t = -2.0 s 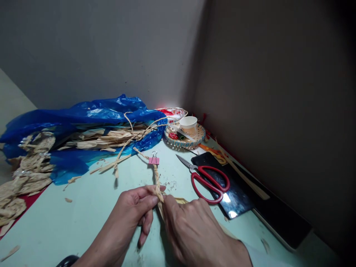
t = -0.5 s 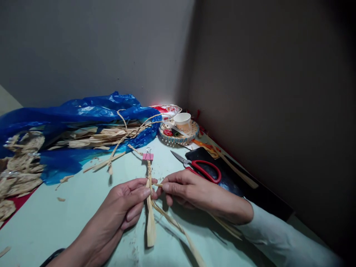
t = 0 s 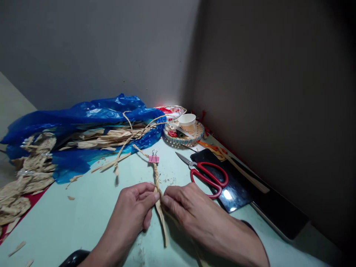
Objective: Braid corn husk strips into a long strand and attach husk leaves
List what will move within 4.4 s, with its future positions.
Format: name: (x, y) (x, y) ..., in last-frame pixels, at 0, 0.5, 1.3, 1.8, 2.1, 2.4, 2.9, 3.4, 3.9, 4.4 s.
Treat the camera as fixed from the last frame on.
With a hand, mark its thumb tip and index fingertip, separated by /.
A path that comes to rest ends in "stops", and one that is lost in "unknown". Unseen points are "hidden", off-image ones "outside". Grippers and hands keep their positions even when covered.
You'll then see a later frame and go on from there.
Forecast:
left hand: (163, 192)/(159, 199) (162, 195)/(158, 207) (161, 190)/(157, 204) (160, 196)/(157, 211) (158, 197)/(164, 208) (157, 202)/(157, 218) (160, 210)/(162, 220) (155, 199)/(160, 198) (167, 192)/(161, 201) (166, 195)/(162, 213)
right hand: (167, 195)/(171, 217) (162, 214)/(159, 221) (164, 190)/(169, 198) (164, 199)/(165, 212) (160, 192)/(173, 208) (163, 192)/(172, 211) (164, 195)/(169, 214) (162, 191)/(166, 210) (169, 199)/(164, 216) (176, 207)/(175, 217)

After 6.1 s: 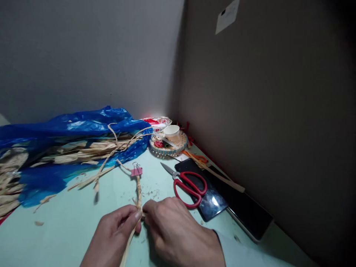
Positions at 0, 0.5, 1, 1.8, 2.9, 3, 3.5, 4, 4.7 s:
long flat corn husk strip: (218, 176) (218, 176) (218, 176) hidden (189, 198) (187, 203) (191, 214) (195, 221) (190, 223)
left hand: (144, 209)/(136, 231) (144, 210)/(136, 231) (144, 215)/(152, 224) (146, 208)/(141, 230) (145, 207)/(145, 222) (145, 207)/(145, 222) (145, 208)/(139, 230) (147, 208)/(140, 229) (144, 210)/(141, 227)
right hand: (155, 222)/(151, 226) (148, 213)/(149, 222) (143, 211)/(146, 227) unknown

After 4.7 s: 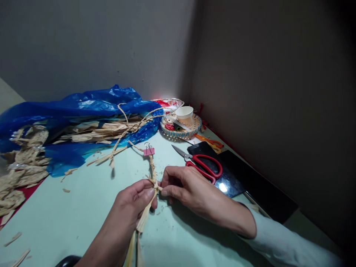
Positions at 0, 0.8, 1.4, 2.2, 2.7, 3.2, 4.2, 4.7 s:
long flat corn husk strip: (206, 202) (214, 198) hidden hidden hidden hidden (218, 207) hidden
left hand: (159, 187)/(156, 202) (164, 191)/(161, 186) (155, 192)/(155, 197) (151, 192)/(153, 201) (151, 221)/(164, 201) (151, 192)/(155, 194) (161, 195)/(152, 210) (163, 193)/(153, 207)
right hand: (163, 190)/(166, 194) (164, 190)/(163, 200) (156, 186)/(160, 203) (159, 193)/(156, 203) (156, 189)/(158, 200) (158, 187)/(161, 199) (164, 207)/(159, 211) (154, 239)/(153, 224)

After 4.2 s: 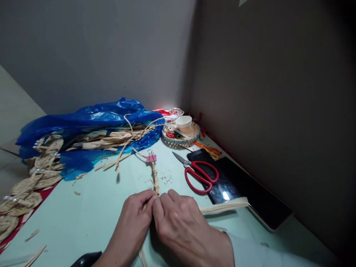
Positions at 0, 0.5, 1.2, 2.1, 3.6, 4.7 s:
left hand: (161, 198)/(153, 211) (163, 195)/(154, 209) (161, 197)/(161, 205) (155, 197)/(154, 217) (162, 194)/(162, 203) (165, 193)/(160, 209)
right hand: (163, 209)/(159, 213) (154, 235)/(153, 223) (153, 204)/(159, 209) (154, 198)/(165, 213) (155, 197)/(158, 215) (158, 196)/(161, 199)

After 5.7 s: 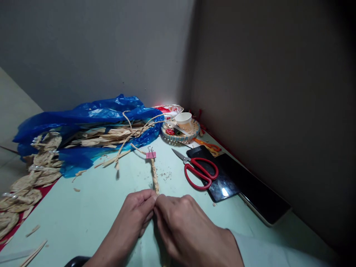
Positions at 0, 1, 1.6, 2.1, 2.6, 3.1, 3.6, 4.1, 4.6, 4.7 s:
left hand: (164, 194)/(151, 209) (157, 196)/(152, 220) (151, 211)/(154, 223) unknown
right hand: (165, 219)/(161, 219) (157, 194)/(160, 214) (160, 202)/(169, 216) (155, 200)/(170, 210) (159, 200)/(167, 215) (159, 199)/(163, 217) (161, 200)/(160, 202) (174, 204)/(172, 212) (161, 227)/(155, 221) (158, 223)/(153, 219)

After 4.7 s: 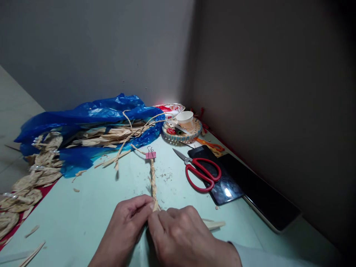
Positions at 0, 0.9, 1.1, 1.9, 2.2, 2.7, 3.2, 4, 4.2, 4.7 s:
left hand: (160, 203)/(155, 218) (157, 205)/(159, 204) (157, 206)/(157, 207) (154, 207)/(159, 215) (150, 207)/(152, 218) (155, 206)/(156, 221) (154, 207)/(157, 226) (150, 208)/(149, 231) (162, 198)/(164, 205) (159, 205)/(157, 225)
right hand: (157, 227)/(151, 222) (154, 206)/(154, 223) (162, 203)/(160, 216) (154, 205)/(154, 213) (156, 204)/(158, 215) (157, 205)/(157, 218) (154, 206)/(154, 220) (154, 208)/(155, 215) (155, 208)/(152, 219) (163, 210)/(167, 225)

